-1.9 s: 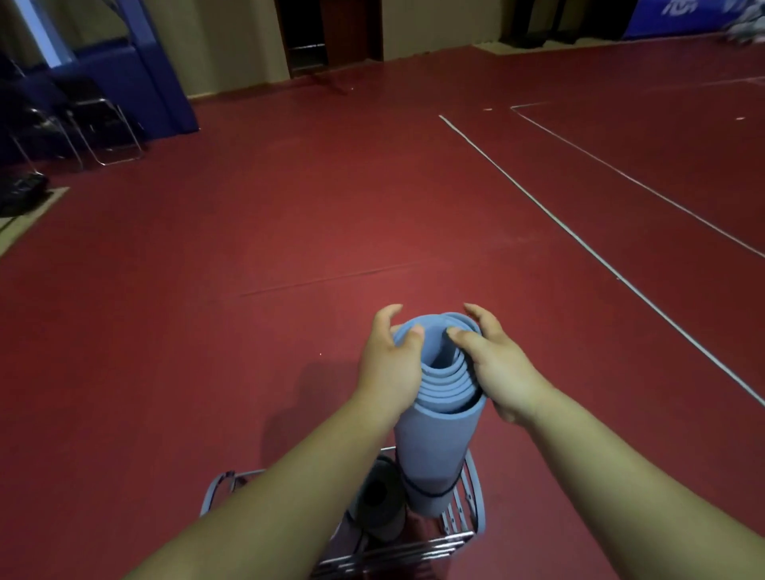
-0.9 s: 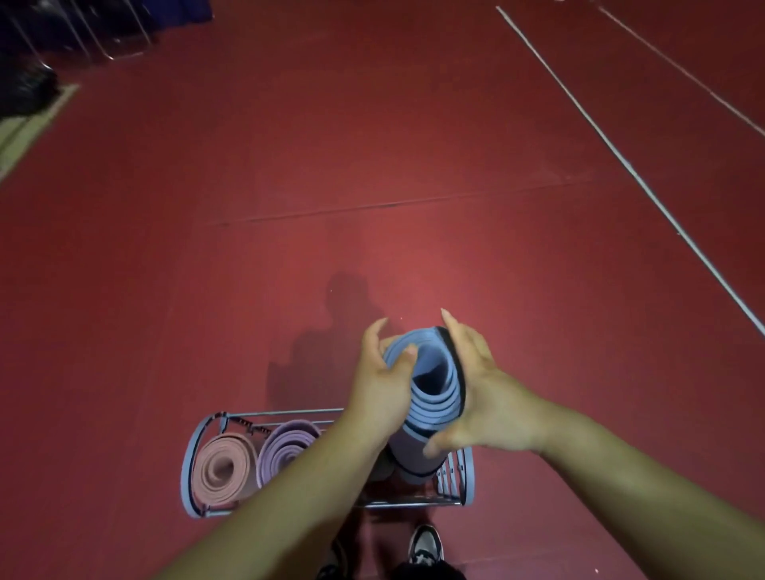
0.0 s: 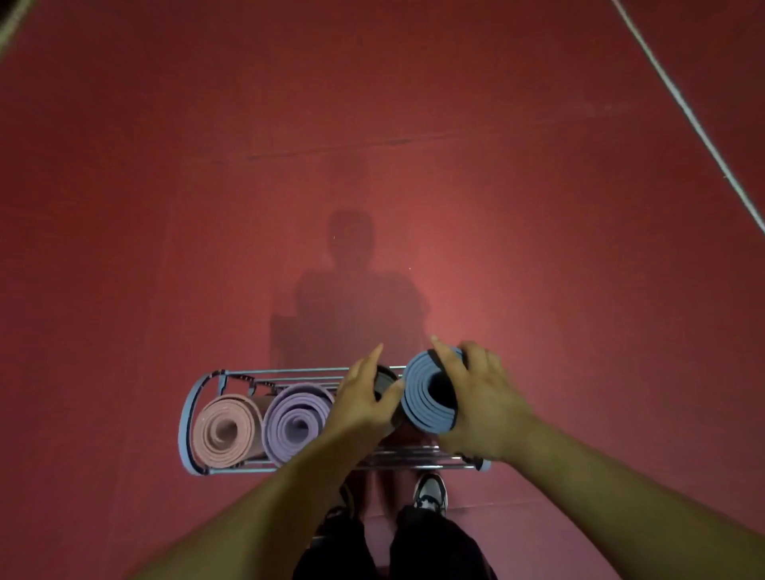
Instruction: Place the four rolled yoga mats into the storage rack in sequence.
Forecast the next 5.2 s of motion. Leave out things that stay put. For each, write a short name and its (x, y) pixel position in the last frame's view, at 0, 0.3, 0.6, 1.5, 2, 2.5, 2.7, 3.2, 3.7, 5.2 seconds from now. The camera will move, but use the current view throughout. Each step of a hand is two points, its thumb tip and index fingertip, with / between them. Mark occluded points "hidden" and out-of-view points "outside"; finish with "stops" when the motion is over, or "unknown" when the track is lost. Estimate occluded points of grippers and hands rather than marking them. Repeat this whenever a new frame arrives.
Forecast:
blue rolled yoga mat: (435, 392) (445, 407) (434, 411) (439, 408) (438, 414) (445, 417) stops
dark green rolled yoga mat: (382, 395) (386, 403) (380, 401) (384, 407) (377, 409) (366, 409) stops
purple rolled yoga mat: (299, 425) (299, 425) (299, 425) (299, 425) (299, 425) (302, 409) (305, 405) (307, 403) (311, 402) (290, 405)
pink rolled yoga mat: (227, 431) (227, 431) (227, 431) (227, 431) (227, 431) (227, 431) (227, 431) (227, 431) (227, 431) (236, 406)
left hand: (404, 380)/(381, 343) (373, 410)/(369, 367) (388, 449)/(391, 371) (389, 442)/(398, 377) (370, 458)/(371, 375) (319, 459)/(325, 386) (313, 443)/(325, 386) (315, 440)/(327, 384) (318, 440)/(331, 385) (242, 440)/(259, 391)
right hand: (435, 436)/(438, 335) (448, 448)/(443, 358) (436, 448)/(432, 371) (432, 452)/(438, 384) (415, 452)/(423, 374) (348, 453)/(347, 371) (343, 446)/(353, 376) (353, 450)/(353, 377) (357, 457)/(353, 390) (294, 446)/(288, 374)

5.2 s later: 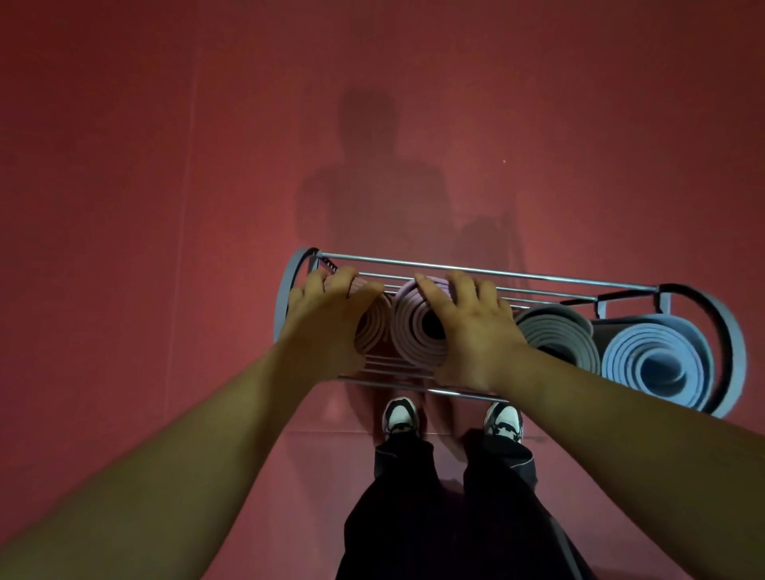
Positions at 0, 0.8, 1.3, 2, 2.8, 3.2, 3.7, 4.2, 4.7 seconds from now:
blue rolled yoga mat: (654, 365) (660, 362) (669, 323) (671, 352) (674, 362) stops
dark green rolled yoga mat: (556, 347) (549, 358) (560, 330) (561, 336) (548, 352) (551, 350) (560, 339) (577, 329) (566, 326)
purple rolled yoga mat: (433, 322) (452, 325) (453, 319) (457, 329) (453, 328) (453, 328) (453, 328) (460, 330) (458, 336)
left hand: (354, 360)/(373, 296) (448, 334)/(419, 287) (458, 332)/(429, 287) (544, 357)/(501, 298) (532, 369)/(493, 315) (531, 367)/(499, 313) (532, 356)/(503, 306) (477, 343)/(442, 277) (500, 377)/(481, 286)
right hand: (432, 377)/(423, 276) (554, 344)/(598, 295) (570, 308)/(587, 267) (581, 332)/(600, 293) (554, 337)/(556, 298) (567, 335)/(561, 300) (581, 337)/(594, 285) (546, 315)/(555, 234) (562, 383)/(585, 256)

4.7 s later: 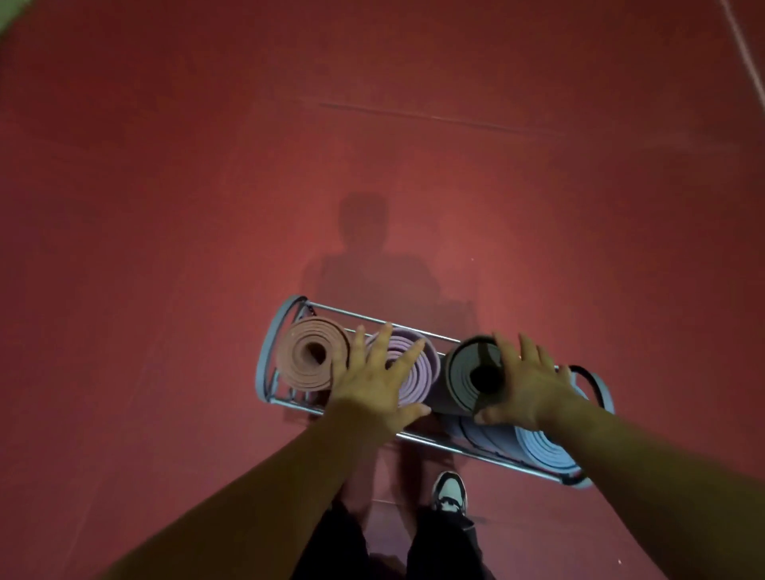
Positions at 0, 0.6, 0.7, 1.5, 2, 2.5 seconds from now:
dark green rolled yoga mat: (482, 377) (471, 377) (472, 383) (463, 390) (480, 384) (481, 385)
left hand: (428, 404)/(420, 334) (441, 387)/(432, 349) (443, 384)/(432, 346) (443, 399)/(428, 353) (448, 394)/(433, 351) (443, 402)/(433, 351)
right hand: (475, 418)/(499, 328) (466, 417)/(466, 335) (469, 419)/(469, 343) (463, 428)/(463, 353) (488, 434)/(504, 349) (512, 384)/(534, 340)

